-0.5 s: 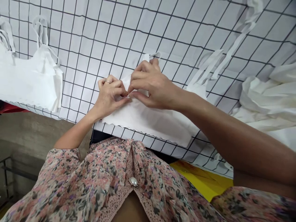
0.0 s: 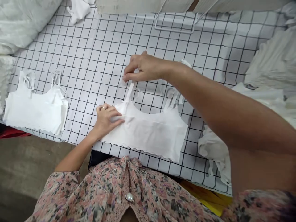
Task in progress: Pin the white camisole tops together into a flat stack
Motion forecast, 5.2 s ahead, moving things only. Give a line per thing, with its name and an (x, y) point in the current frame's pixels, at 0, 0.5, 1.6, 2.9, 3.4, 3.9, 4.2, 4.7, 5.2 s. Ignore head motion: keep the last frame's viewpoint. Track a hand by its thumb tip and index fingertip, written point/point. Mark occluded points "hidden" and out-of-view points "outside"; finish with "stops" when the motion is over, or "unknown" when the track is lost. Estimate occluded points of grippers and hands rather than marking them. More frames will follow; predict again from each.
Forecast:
white camisole top: (146, 129) (140, 126) (145, 125) (153, 135) (148, 134) (149, 132) (144, 130) (143, 132) (144, 133)
left hand: (124, 119)/(121, 117) (121, 136)/(120, 117) (184, 106)/(181, 108) (191, 130)/(190, 125) (193, 138)/(182, 137) (174, 127)/(168, 129) (149, 123)/(148, 118) (154, 124)/(148, 125) (162, 125)/(148, 126)
right hand: (121, 77)/(124, 81) (141, 143)/(147, 121) (284, 35)/outside (223, 122)/(198, 114) (186, 134)/(186, 117) (173, 127)/(173, 128) (170, 119)/(171, 123) (155, 123)/(158, 125) (154, 123)/(156, 125)

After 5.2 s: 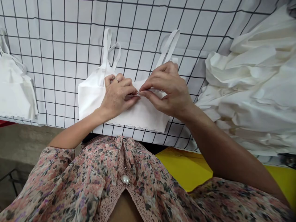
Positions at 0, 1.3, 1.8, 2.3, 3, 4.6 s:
white camisole top: (126, 108) (127, 107) (122, 102) (124, 105) stops
left hand: (146, 96)/(132, 99) (138, 95)/(134, 97) (136, 90)/(133, 86) (111, 109)/(105, 85) (95, 106)/(88, 88) unknown
right hand: (135, 95)/(139, 97) (140, 89)/(149, 96) (159, 37)/(170, 36) (122, 114)/(143, 89) (280, 119)/(263, 99) unknown

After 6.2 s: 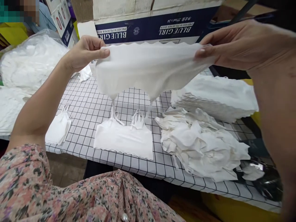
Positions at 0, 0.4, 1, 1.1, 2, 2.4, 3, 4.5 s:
white camisole top: (146, 68) (146, 51) (121, 106) (119, 107) (116, 107) (116, 106) (129, 123) (127, 143)
left hand: (111, 50)/(106, 56) (103, 26)/(101, 26) (104, 93)/(102, 92) (105, 99)/(103, 97) (100, 97)/(99, 97) (98, 97)/(98, 97) (103, 124)/(105, 124) (109, 93)/(110, 92)

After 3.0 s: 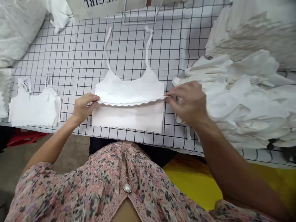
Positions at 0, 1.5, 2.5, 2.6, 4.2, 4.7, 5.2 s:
white camisole top: (129, 92) (129, 116) (124, 115) (125, 116) (130, 118) (131, 115) (130, 113)
left hand: (95, 98)/(99, 99) (98, 49)/(99, 46) (116, 85)/(115, 92) (116, 88)/(115, 94) (118, 107)/(116, 109) (113, 104)/(109, 105) (117, 80)/(117, 79)
right hand: (168, 92)/(165, 94) (121, 51)/(120, 56) (113, 90)/(108, 87) (114, 91)/(111, 91) (117, 101)/(123, 105) (105, 77)/(110, 76) unknown

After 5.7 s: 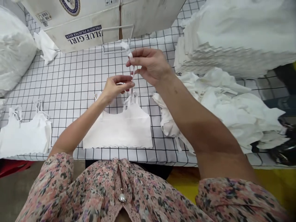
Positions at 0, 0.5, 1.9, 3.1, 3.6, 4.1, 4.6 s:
white camisole top: (118, 130) (118, 131) (121, 131) (121, 134) (121, 135) (121, 136) (119, 133)
left hand: (133, 84)/(130, 81) (139, 92)/(135, 93) (127, 121)/(127, 118) (133, 122)/(128, 125) (133, 123)/(128, 125) (133, 123)/(128, 126) (130, 122)/(126, 118)
right hand: (127, 63)/(131, 60) (151, 62)/(153, 61) (136, 116)/(137, 119) (129, 122)/(131, 123) (130, 123)/(132, 124) (130, 122)/(136, 127) (129, 91)/(135, 89)

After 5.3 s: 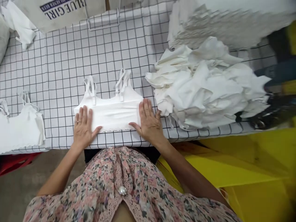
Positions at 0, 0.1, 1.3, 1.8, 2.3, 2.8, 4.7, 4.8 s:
white camisole top: hidden hidden (203, 77) hidden hidden (91, 56) hidden hidden
left hand: (101, 128)/(90, 110) (95, 126)/(84, 110) (119, 104)/(124, 91) unknown
right hand: (128, 122)/(139, 100) (129, 123)/(140, 102) (224, 67)/(224, 68) unknown

